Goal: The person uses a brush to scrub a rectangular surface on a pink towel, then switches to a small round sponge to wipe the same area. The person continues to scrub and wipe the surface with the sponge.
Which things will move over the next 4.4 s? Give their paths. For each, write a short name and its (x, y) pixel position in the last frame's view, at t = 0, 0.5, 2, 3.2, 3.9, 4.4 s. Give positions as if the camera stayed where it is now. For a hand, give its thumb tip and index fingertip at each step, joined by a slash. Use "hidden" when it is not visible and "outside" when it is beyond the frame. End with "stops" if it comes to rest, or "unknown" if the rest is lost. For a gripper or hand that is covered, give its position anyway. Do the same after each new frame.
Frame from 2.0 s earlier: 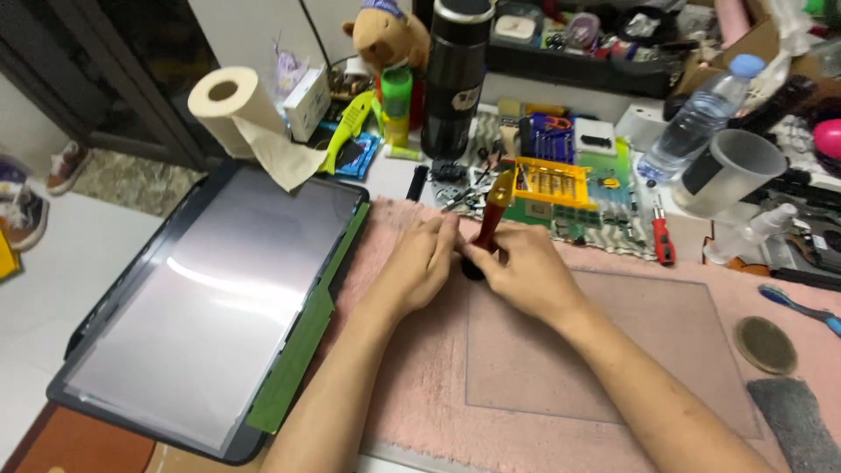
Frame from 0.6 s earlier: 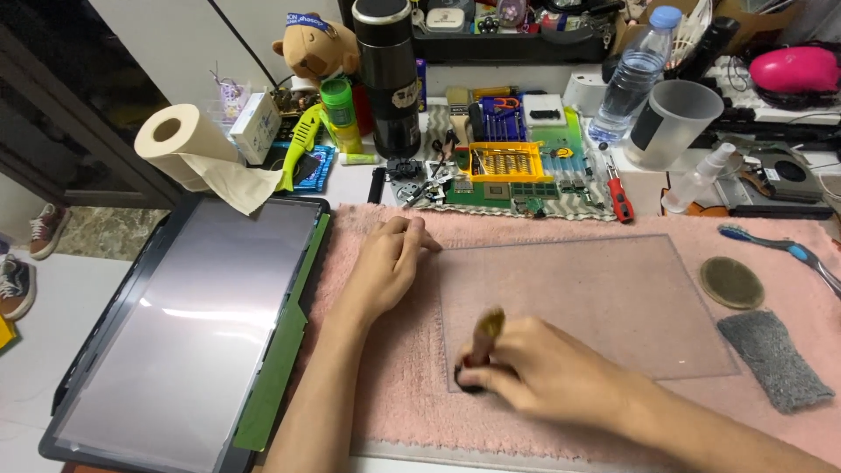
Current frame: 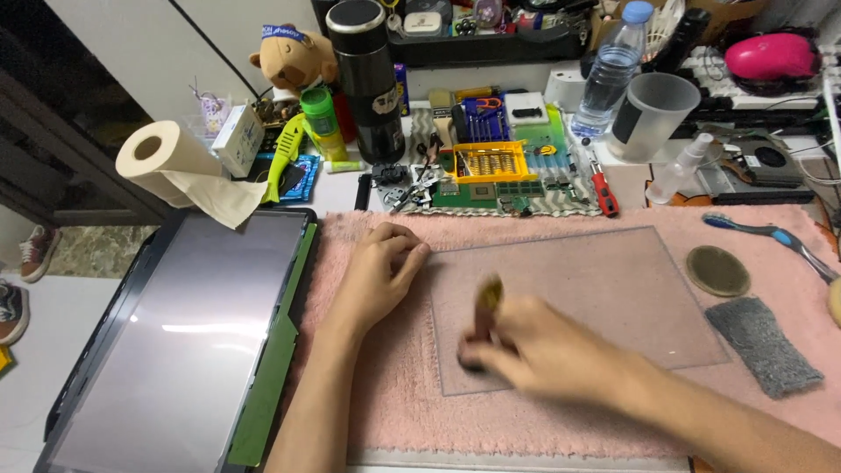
red and gold handled brush: (482, 323) (482, 232) (530, 313) (520, 218) (540, 218) (563, 236)
left hand: (428, 250)/(426, 256) (429, 262)/(424, 257) stops
right hand: (465, 362)/(468, 366) (459, 258)/(466, 265) (509, 337)/(520, 346) (503, 245)/(509, 252) (519, 240)/(519, 243) (536, 256)/(543, 268)

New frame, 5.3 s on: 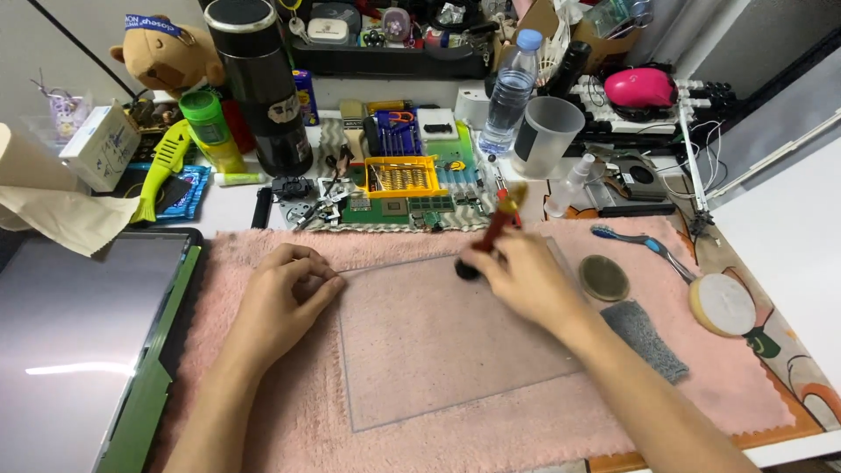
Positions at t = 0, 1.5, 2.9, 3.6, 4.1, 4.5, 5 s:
red and gold handled brush: (493, 233) (514, 247) (540, 228) (561, 230) (567, 217) (643, 316) (576, 210)
right hand: (466, 269)/(472, 272) (487, 279)/(489, 285) (503, 254)/(516, 269) (532, 257)/(545, 272) (536, 242)/(546, 247) (599, 334)/(596, 327) (547, 225)/(545, 226)

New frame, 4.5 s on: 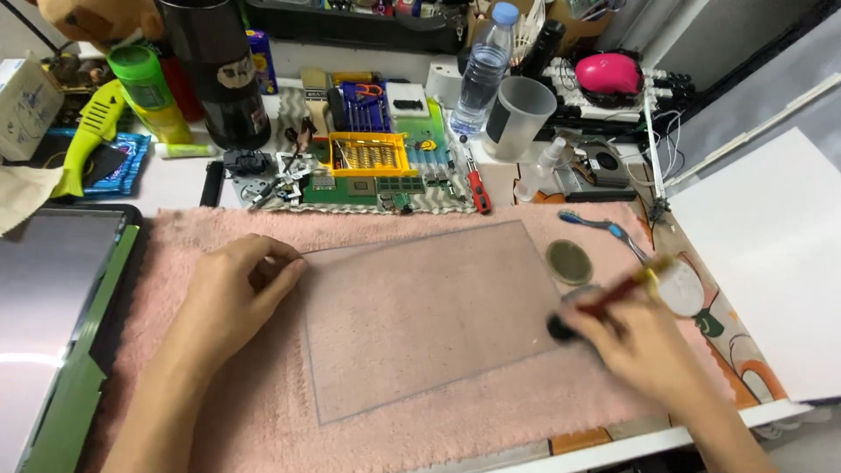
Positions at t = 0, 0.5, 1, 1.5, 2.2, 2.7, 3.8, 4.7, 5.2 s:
red and gold handled brush: (608, 300) (547, 194) (652, 212) (629, 217) (332, 245) (533, 226) (369, 277) (360, 296) (594, 283)
clear rectangular sheet: (431, 315) (426, 311) (453, 295) (445, 313) (422, 332) stops
left hand: (301, 270)/(298, 270) (303, 279)/(313, 262) (276, 265)/(283, 249) (288, 278)/(295, 267) (289, 307)/(292, 268) (303, 330)/(293, 275) (280, 266)/(279, 270) (270, 247)/(287, 254) (284, 273)/(287, 269)
right hand: (567, 317)/(563, 310) (519, 209)/(516, 210) (649, 198)/(626, 206) (644, 209)/(631, 205) (312, 262)/(318, 273) (498, 249)/(497, 248) (348, 298)/(356, 316) (346, 320)/(352, 342) (548, 307)/(548, 305)

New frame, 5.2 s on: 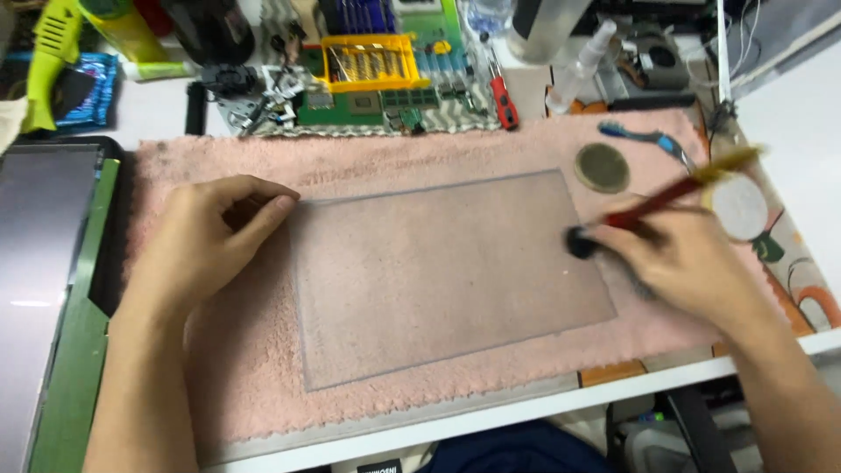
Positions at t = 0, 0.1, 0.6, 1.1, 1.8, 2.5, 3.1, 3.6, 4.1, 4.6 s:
red and gold handled brush: (650, 206) (660, 207) (322, 270) (578, 230) (664, 232) (516, 283) (312, 389) (821, 204) (687, 207) hidden
clear rectangular sheet: (447, 272) (447, 272) (447, 272) (447, 272) (451, 267) (443, 267) (449, 263) (450, 244) (469, 237) (445, 246)
left hand: (291, 207)/(294, 202) (291, 211)/(292, 203) (293, 202)/(296, 191) (302, 214)/(299, 191) (297, 222)/(301, 218) (290, 236)/(293, 229) (296, 228)/(302, 217) (279, 205)/(296, 192) (278, 198)/(296, 186) (282, 204)/(303, 189)
right hand: (592, 235)/(591, 233) (595, 241)/(641, 276) (307, 290)/(301, 296) (534, 251)/(528, 253) (612, 265)/(603, 259) (473, 307)/(461, 294) (298, 397)/(298, 394) (742, 218)/(728, 199) (682, 226)/(713, 200) (583, 182)/(598, 138)

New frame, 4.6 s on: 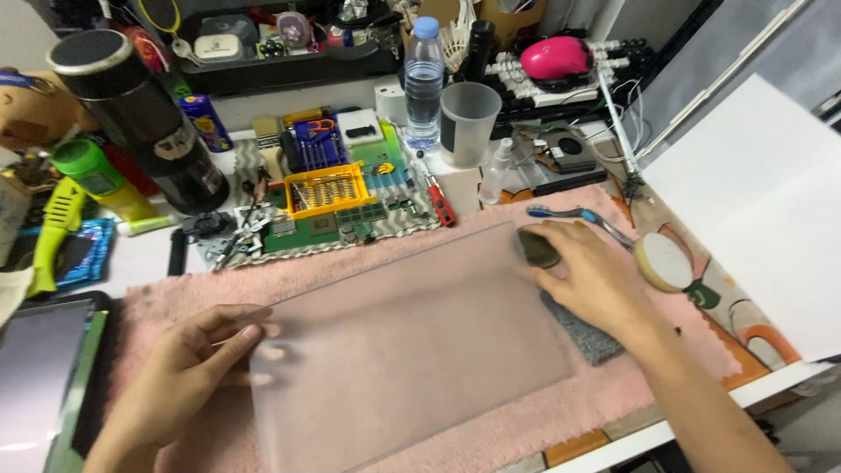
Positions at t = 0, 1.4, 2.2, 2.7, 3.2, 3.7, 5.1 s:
small round olive sponge: (537, 247) (359, 313) (272, 339) (265, 340) (266, 335) (265, 345) (292, 328)
left hand: (254, 333)/(274, 314) (251, 331)/(271, 312) (235, 336)/(249, 325) (220, 333)/(250, 339) (212, 351)/(249, 346) (215, 345)/(248, 348) (266, 373)/(266, 334)
right hand: (520, 269)/(527, 228) (368, 291)/(326, 270) (257, 379)/(261, 350) (245, 372)/(235, 354) (253, 374)/(243, 358) (257, 388)/(247, 373) (277, 352)/(262, 326)

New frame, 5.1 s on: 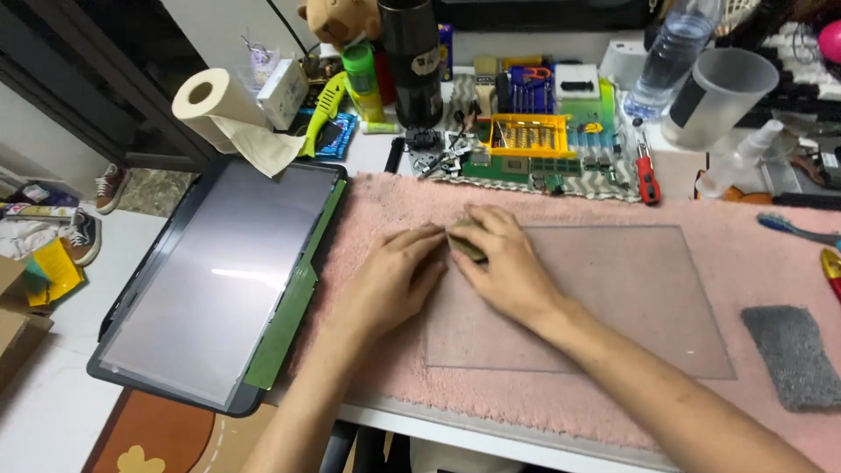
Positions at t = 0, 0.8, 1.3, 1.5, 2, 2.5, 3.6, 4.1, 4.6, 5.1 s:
small round olive sponge: (469, 244) (472, 271) (482, 365) (503, 360) (500, 243) (503, 265) (531, 249) (540, 320) (579, 272) (578, 266)
left hand: (441, 270)/(450, 240) (446, 268)/(446, 243) (443, 266)/(446, 235) (441, 263)/(458, 235) (475, 272)/(483, 244) (476, 273)/(482, 247) (503, 279)/(508, 246) (502, 280)/(505, 251) (540, 269)/(555, 244) (551, 277)/(554, 249)
right hand: (454, 258)/(449, 232) (461, 294)/(450, 269) (473, 398)/(458, 360) (478, 383)/(470, 332) (480, 262)/(472, 232) (486, 286)/(480, 258) (511, 261)/(502, 236) (521, 345)/(508, 315) (560, 285)/(560, 244) (562, 286)/(550, 258)

